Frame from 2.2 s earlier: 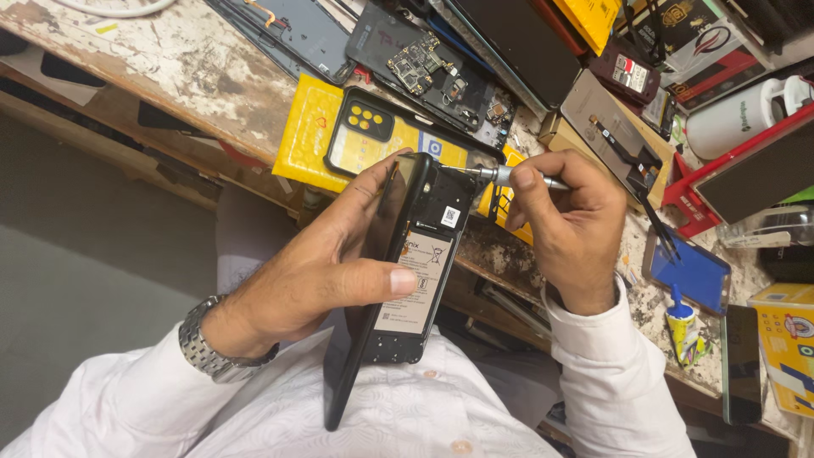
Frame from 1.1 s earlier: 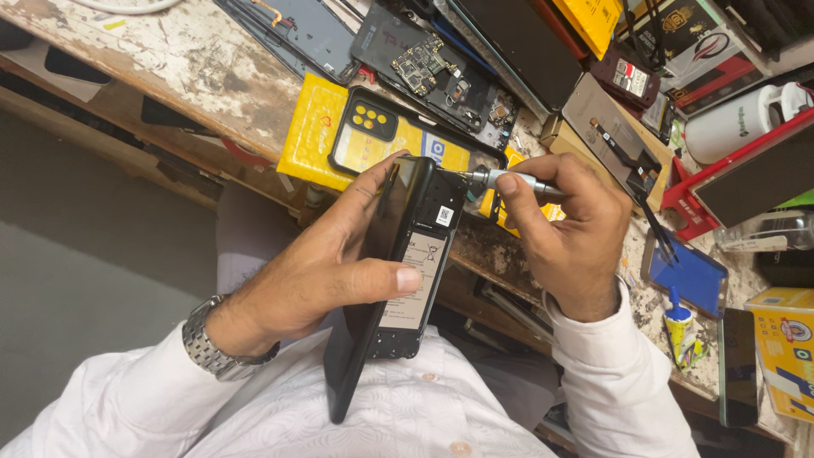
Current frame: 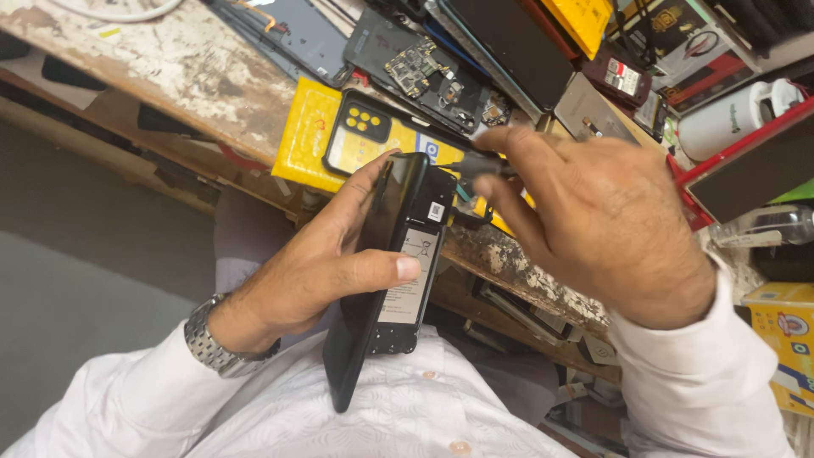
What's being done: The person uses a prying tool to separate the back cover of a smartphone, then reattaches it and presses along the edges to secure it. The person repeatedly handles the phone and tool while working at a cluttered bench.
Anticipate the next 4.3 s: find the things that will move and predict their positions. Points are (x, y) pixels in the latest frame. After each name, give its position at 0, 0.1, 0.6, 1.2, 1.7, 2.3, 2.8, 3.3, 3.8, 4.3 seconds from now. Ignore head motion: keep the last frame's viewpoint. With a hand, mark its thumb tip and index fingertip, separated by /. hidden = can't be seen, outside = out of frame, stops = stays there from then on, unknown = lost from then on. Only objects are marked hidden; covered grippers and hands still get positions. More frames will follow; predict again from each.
teal Infinix smartphone with back cover: (394, 258) (395, 255) (397, 251) (399, 247) (397, 247) (397, 247) (407, 239) (415, 234) (419, 240) (428, 243)
silver precision screwdriver: (483, 167) (484, 168) (490, 163) (492, 157) (490, 155) (488, 153) (537, 150) (531, 185) (517, 191) (522, 211)
left hand: (404, 268)/(402, 161) (408, 268)/(402, 159) (406, 264)/(404, 154) (407, 263)/(406, 151) (403, 259)/(403, 147) (402, 259)/(405, 147) (396, 243)/(396, 132) (406, 241)/(402, 127) (384, 194)/(420, 143) (388, 190)/(431, 151)
right hand: (480, 184)/(496, 149) (485, 178)/(516, 145) (480, 182)/(501, 150) (486, 174)/(525, 150) (487, 182)/(500, 143) (472, 163)/(506, 128) (536, 156)/(543, 137) (527, 193)/(530, 174) (521, 208)/(527, 189) (518, 238)/(519, 215)

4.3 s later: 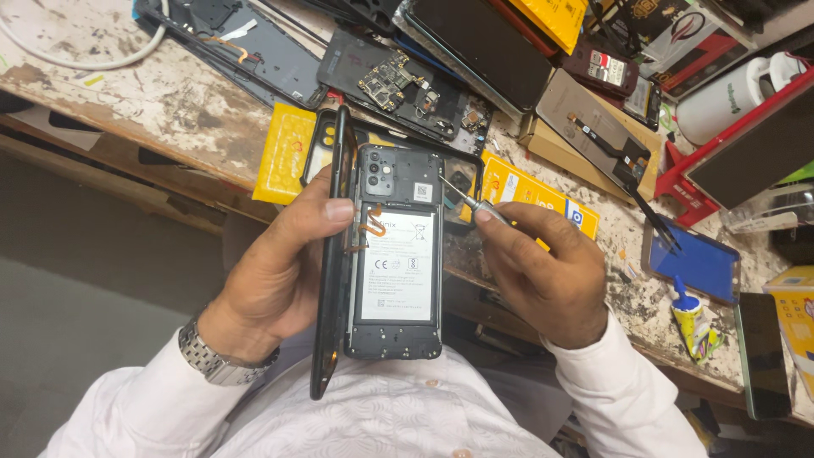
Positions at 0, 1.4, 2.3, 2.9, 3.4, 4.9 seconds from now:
silver precision screwdriver: (488, 211) (477, 199) (468, 196) (470, 177) (468, 178) (517, 164)
left hand: (342, 206)/(389, 163) (368, 243)/(373, 153) (368, 243)/(366, 153) (376, 241)/(370, 152) (382, 242)/(377, 150) (374, 232)/(373, 145)
right hand: (491, 239)/(483, 216) (483, 217)/(477, 196) (482, 218)/(470, 193) (478, 201)/(452, 162) (468, 168)/(469, 137) (497, 170)/(504, 147)

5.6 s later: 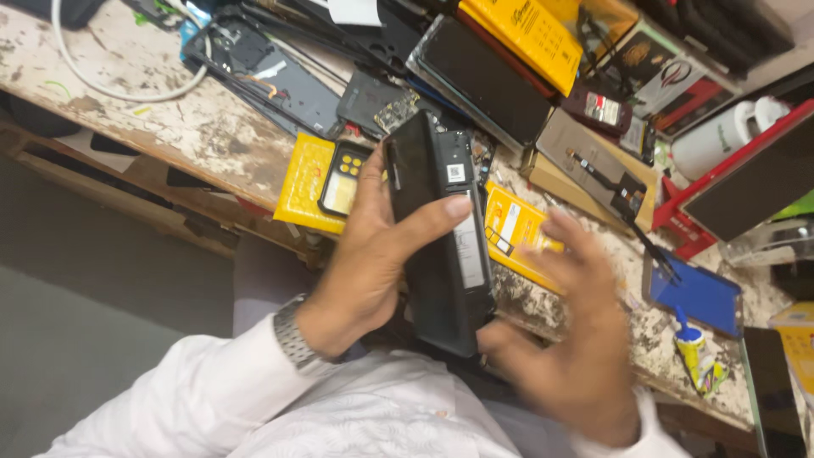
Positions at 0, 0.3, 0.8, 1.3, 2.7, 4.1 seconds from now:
teal Infinix smartphone with back cover: (440, 235) (462, 216) (487, 199) (518, 199) (570, 204) (540, 233)
silver precision screwdriver: (555, 219) (574, 225) stops
left hand: (456, 206)/(418, 131) (488, 188)/(433, 127) (478, 185)/(437, 112) (521, 230)/(491, 119) (513, 164)/(485, 98) (566, 162)/(558, 108)
right hand: (494, 314)/(525, 255) (504, 301)/(528, 243) (462, 279)/(509, 217) (534, 294)/(547, 235) (618, 330)/(622, 239) (512, 375)/(564, 269)

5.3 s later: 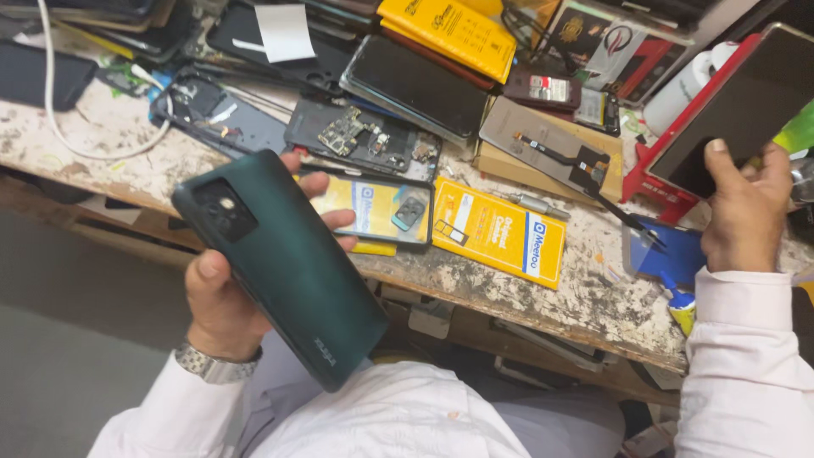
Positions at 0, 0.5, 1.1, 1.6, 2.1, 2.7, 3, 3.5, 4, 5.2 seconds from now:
teal Infinix smartphone with back cover: (282, 265) (274, 261) (303, 251) (295, 225) (286, 236) (272, 258) (315, 275) (415, 238) (415, 234) (478, 251)
left hand: (213, 260)/(292, 156) (218, 261)/(288, 161) (318, 154)/(350, 127) (307, 126)/(320, 130) (286, 153)/(301, 158) (259, 200)/(279, 199) (259, 256)/(321, 172) (402, 237)/(406, 167) (403, 237)/(408, 166) (393, 194)/(402, 176)
right hand: (709, 146)/(738, 122) (711, 141)/(727, 121) (723, 139)/(712, 125) (750, 111)/(727, 106) (769, 121)/(729, 113) (763, 140)/(771, 125) (749, 174)/(769, 150) (431, 333)/(442, 249) (436, 324)/(437, 256) (553, 319)/(550, 280)

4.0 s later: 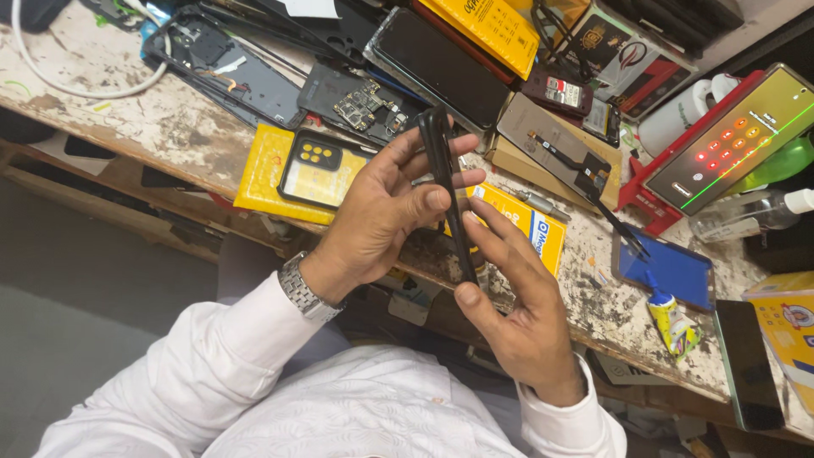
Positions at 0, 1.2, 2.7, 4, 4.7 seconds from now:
teal Infinix smartphone with back cover: (449, 197) (507, 222) (449, 236) (441, 238) (465, 251)
black tweezers: (618, 224) (618, 224) (618, 224) (628, 203) (603, 306)
left hand: (443, 197)/(446, 130) (439, 152)/(448, 136) (420, 203)/(420, 174) (399, 210)/(401, 191) (435, 234)/(432, 209)
right hand: (459, 288)/(469, 222) (564, 296)/(561, 260) (539, 275)/(517, 252) (624, 212)/(639, 205) (546, 257)/(586, 261)

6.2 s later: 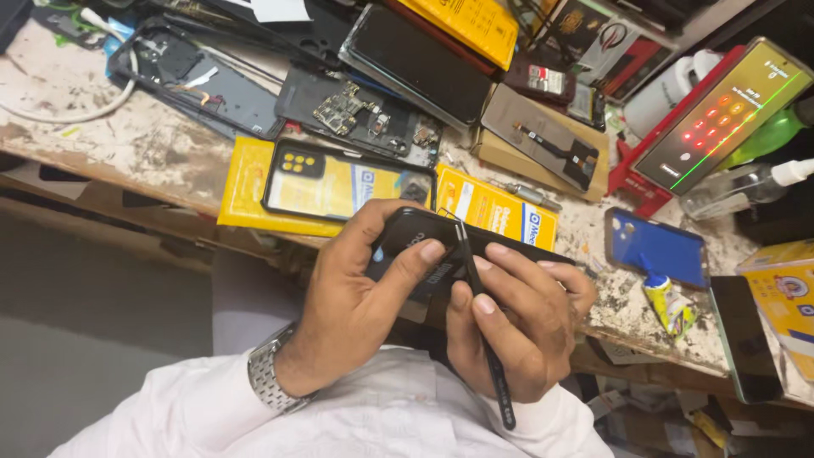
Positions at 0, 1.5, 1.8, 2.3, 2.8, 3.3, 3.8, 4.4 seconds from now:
teal Infinix smartphone with back cover: (460, 261) (440, 260) (439, 259) (437, 262) (434, 266) (436, 262) (428, 268) (408, 269)
black tweezers: (485, 324) (549, 319) (551, 315) (550, 310) (524, 315) (518, 265) (512, 279) (490, 280)
left hand: (426, 251)/(419, 221) (411, 249)/(403, 222) (408, 249)/(404, 221) (412, 256)/(405, 228) (409, 256)/(402, 227) (399, 255)/(395, 222) (405, 266)/(411, 239) (394, 258)/(394, 234)
right hand: (456, 284)/(485, 303) (505, 277)/(550, 286) (499, 272)/(539, 277) (494, 274)/(535, 279) (477, 281)/(521, 287) (469, 258)/(484, 230) (457, 270)/(473, 249) (442, 276)/(453, 253)

